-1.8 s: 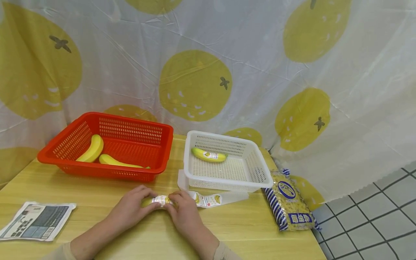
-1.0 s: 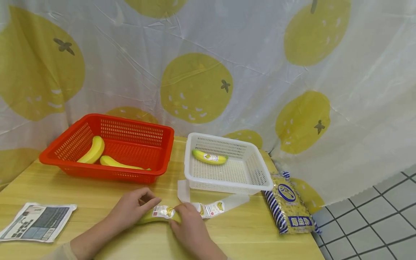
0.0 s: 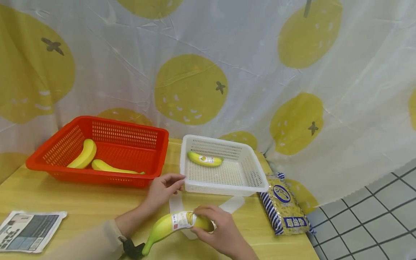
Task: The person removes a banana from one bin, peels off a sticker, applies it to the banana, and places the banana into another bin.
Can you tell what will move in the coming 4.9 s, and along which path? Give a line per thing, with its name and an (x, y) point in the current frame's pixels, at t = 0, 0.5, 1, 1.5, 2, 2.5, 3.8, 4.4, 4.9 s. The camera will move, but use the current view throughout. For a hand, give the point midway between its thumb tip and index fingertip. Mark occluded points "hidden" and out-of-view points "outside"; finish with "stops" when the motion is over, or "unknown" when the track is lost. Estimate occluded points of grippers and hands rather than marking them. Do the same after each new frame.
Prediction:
yellow banana with long green stem: (177, 222) (207, 160) (207, 167) (206, 168) (206, 169) (206, 168) (209, 171) stops
left hand: (180, 181) (180, 181) (180, 182) (180, 182) (180, 182) (180, 182) (173, 172) (103, 119) (83, 128)
right hand: (190, 221) (215, 163) (213, 163) (211, 167) (211, 172) (210, 171) (186, 164) (150, 178) (148, 178)

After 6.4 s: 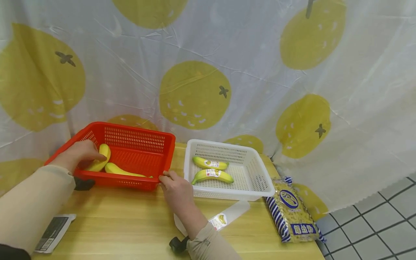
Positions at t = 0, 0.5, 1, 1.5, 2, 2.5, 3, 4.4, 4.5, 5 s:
yellow banana with green tip: (101, 159) (101, 157) (101, 156) (101, 155) (125, 136) (163, 198) (163, 224) (166, 228) stops
white sticker backing strip: (218, 222) (218, 222) (218, 222) (218, 222) (218, 222) (218, 222) (199, 232) (178, 207) (176, 206) (173, 208)
white banana label sticker: (203, 231) (203, 231) (203, 231) (203, 231) (203, 231) (203, 231) (201, 232) hidden hidden (170, 208)
right hand: (154, 179) (154, 180) (154, 180) (154, 180) (157, 187) (184, 218) (196, 226) (168, 210) (169, 209) (175, 210)

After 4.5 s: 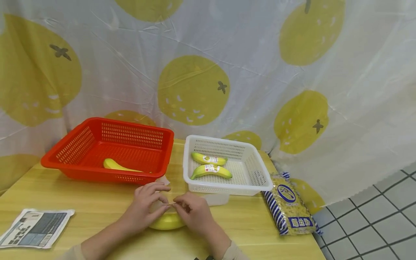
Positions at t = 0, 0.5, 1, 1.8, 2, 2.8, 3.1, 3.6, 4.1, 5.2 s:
white sticker backing strip: (176, 201) (173, 204) (175, 187) stops
left hand: (163, 208) (157, 196) (164, 206) stops

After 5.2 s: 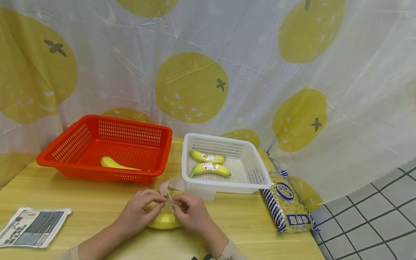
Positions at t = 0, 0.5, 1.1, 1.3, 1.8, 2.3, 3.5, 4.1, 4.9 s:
white banana label sticker: (172, 201) (172, 202) (173, 201) (173, 201) (173, 199) (173, 198) (174, 198) (172, 204) (170, 210)
right hand: (168, 205) (167, 205) (169, 203) (168, 203) (170, 203) (171, 202) (173, 196) (174, 196) (173, 204)

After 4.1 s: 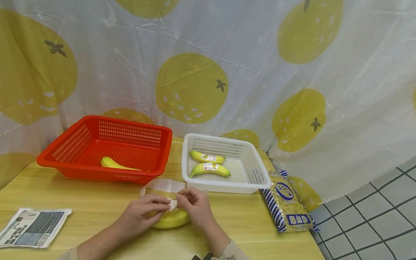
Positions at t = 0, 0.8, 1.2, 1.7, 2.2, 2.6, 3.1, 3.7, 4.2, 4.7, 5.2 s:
white banana label sticker: (172, 204) (170, 210) (170, 215) (169, 218) (169, 218) (168, 218) stops
left hand: (162, 212) (159, 206) (159, 213) (158, 217) (159, 219) (161, 219) stops
right hand: (174, 196) (173, 204) (172, 210) (169, 215) (167, 217) (164, 219) (167, 222) (166, 221) stops

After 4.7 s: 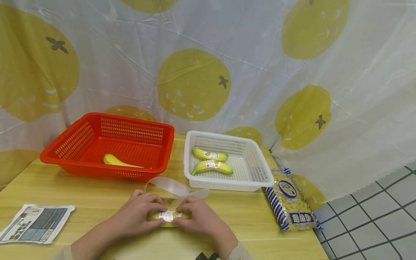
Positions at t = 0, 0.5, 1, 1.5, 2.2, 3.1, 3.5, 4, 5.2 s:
yellow banana with green tip: (168, 216) (168, 217) (169, 217) (179, 221) (204, 226) (224, 187) (218, 159) (207, 167) (204, 171)
white banana label sticker: (168, 216) (168, 217) (170, 217) (182, 219) (209, 224) (233, 189) (221, 158) (209, 165) (209, 171)
left hand: (162, 218) (164, 219) (158, 220) (160, 200) (183, 175) stops
right hand: (169, 218) (166, 217) (170, 217) (186, 221) (211, 226) (232, 194) (225, 161) (213, 165) (213, 174)

